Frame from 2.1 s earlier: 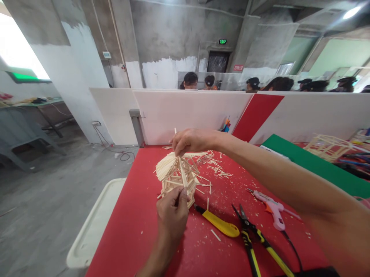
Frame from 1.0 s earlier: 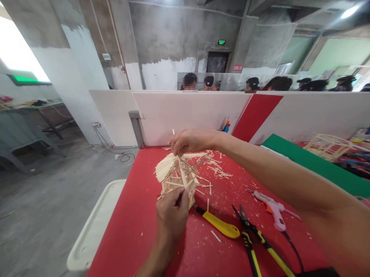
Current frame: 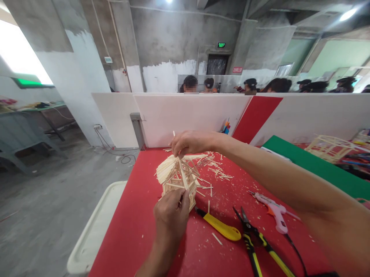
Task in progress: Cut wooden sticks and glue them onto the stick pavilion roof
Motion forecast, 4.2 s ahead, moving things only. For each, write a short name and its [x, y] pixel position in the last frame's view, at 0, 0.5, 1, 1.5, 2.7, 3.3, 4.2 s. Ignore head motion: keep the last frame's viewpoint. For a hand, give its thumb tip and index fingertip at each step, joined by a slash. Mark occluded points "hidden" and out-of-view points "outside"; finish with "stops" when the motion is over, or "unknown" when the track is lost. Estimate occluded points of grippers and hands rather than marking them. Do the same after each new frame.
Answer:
thin wooden stick: [182, 171] [182, 171] [177, 169] [175, 169] [185, 180] [222, 215] [229, 196]
yellow and black cutting pliers: [250, 232] [250, 232] [250, 232] [250, 232] [250, 232] [250, 232] [270, 250]
left hand: [186, 192]/[187, 198] [186, 192]/[188, 198] [174, 193]/[177, 195] [165, 192]/[168, 190] [179, 201]/[183, 207] [221, 220]/[225, 222] [226, 217]/[225, 219]
right hand: [179, 156]/[176, 160] [179, 156]/[176, 160] [179, 155]/[179, 160] [179, 158]/[179, 160] [185, 170]/[187, 176] [229, 212]/[224, 210] outside/[272, 233]

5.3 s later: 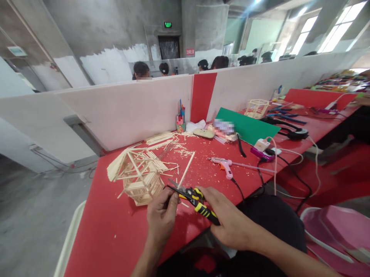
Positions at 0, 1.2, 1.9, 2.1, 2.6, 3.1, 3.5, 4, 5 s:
thin wooden stick: [186, 171] [193, 173] [189, 174] [176, 185] [174, 186] [175, 188] [176, 195] [176, 188] [122, 190]
yellow and black cutting pliers: [197, 202] [204, 206] [210, 205] [207, 205] [208, 182] [197, 205] [198, 205] [206, 198] [201, 187]
pink hot glue gun: [224, 165] [224, 165] [224, 165] [224, 165] [224, 165] [224, 165] [224, 165] [224, 165] [219, 146]
left hand: [177, 193]/[180, 204] [187, 196]/[187, 203] [182, 192]/[183, 202] [178, 191]/[181, 198] [172, 193]/[172, 192] [179, 195]/[178, 192] [182, 200]/[180, 197] [180, 199]/[178, 198] [124, 203]/[126, 203]
right hand: [213, 222]/[198, 189] [224, 226]/[202, 192] [230, 231]/[200, 200] [229, 230]/[206, 216] [215, 194]/[207, 182] [209, 223]/[199, 190] [213, 223]/[202, 192] [211, 209]/[205, 185] [214, 162]/[216, 164]

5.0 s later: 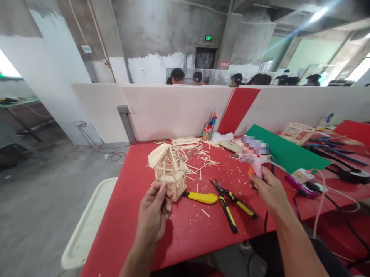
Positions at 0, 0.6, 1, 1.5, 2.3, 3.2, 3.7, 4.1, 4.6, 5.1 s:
thin wooden stick: [164, 175] [161, 168] [161, 170] [161, 171] [161, 173] [159, 173] [159, 173] [161, 170] [165, 165] [165, 161]
pink hot glue gun: [253, 161] [193, 132] [186, 132] [186, 132] [187, 132] [181, 151] [181, 151] [183, 151] [185, 151] [187, 150]
left hand: [168, 187]/[164, 188] [163, 177]/[163, 183] [162, 179]/[162, 185] [163, 181]/[163, 187] [162, 182]/[162, 189] [162, 183]/[162, 190] [162, 183]/[163, 191] [163, 180]/[164, 188] [165, 175]/[167, 185] [163, 170]/[166, 180]
right hand: [250, 176]/[251, 178] [197, 142]/[203, 131] [193, 139]/[195, 131] [194, 139]/[196, 132] [194, 140]/[197, 133] [192, 157]/[191, 150] [192, 156]/[191, 150] [191, 158]/[191, 149] [193, 158]/[193, 149] [194, 157]/[195, 147]

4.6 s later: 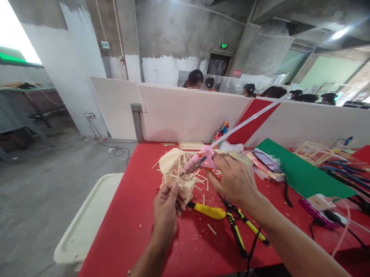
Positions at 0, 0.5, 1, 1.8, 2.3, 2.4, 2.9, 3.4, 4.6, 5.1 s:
pink hot glue gun: [201, 158] [204, 157] [206, 152] [206, 150] [205, 151] [204, 151] [204, 151] [204, 151] [205, 151] [218, 150]
right hand: [210, 168]/[211, 158] [211, 167]/[212, 156] [212, 162]/[216, 154] [211, 161]/[215, 154] [211, 161]/[215, 154] [211, 160]/[215, 153] [210, 161]/[215, 154] [210, 161]/[215, 154] [209, 161]/[214, 153] [212, 162]/[222, 156]

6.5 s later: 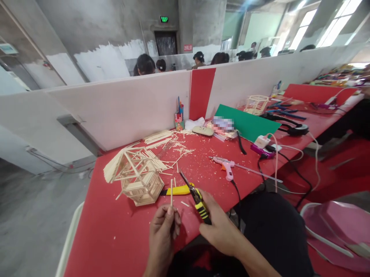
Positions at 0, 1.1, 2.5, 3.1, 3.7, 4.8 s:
thin wooden stick: [172, 193] [168, 198] stops
yellow and black cutting pliers: [198, 201] [183, 201] [183, 204] [185, 203] [185, 209] [185, 212]
left hand: [175, 207]/[176, 214] [170, 210]/[169, 213] [169, 211]/[168, 214] [164, 210]/[158, 200] [170, 198]/[174, 195] [167, 199]/[169, 198]
right hand: [205, 227]/[193, 192] [185, 220]/[184, 189] [190, 225]/[181, 198] [193, 224]/[183, 200] [195, 231]/[183, 201] [189, 235]/[181, 221]

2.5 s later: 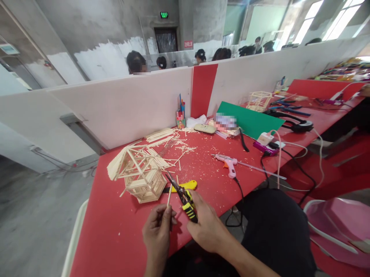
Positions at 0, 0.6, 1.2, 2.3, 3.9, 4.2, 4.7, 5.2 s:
thin wooden stick: [169, 196] [169, 196] [171, 193] [169, 194] [130, 203] [133, 203] [127, 207] [126, 207]
yellow and black cutting pliers: [186, 200] [187, 200] [188, 205] [190, 207] [186, 204] stops
pink hot glue gun: [228, 162] [228, 162] [228, 162] [228, 162] hidden [184, 149] [158, 159] [156, 161]
left hand: [172, 207]/[172, 210] [167, 206]/[161, 197] [173, 194]/[177, 191] [170, 196]/[172, 194] [132, 190]/[135, 188] [137, 188]/[138, 190] [130, 192]/[131, 194] [128, 193]/[129, 194]
right hand: [193, 221]/[184, 195] [196, 220]/[185, 196] [198, 226]/[186, 197] [192, 231]/[184, 217] unknown

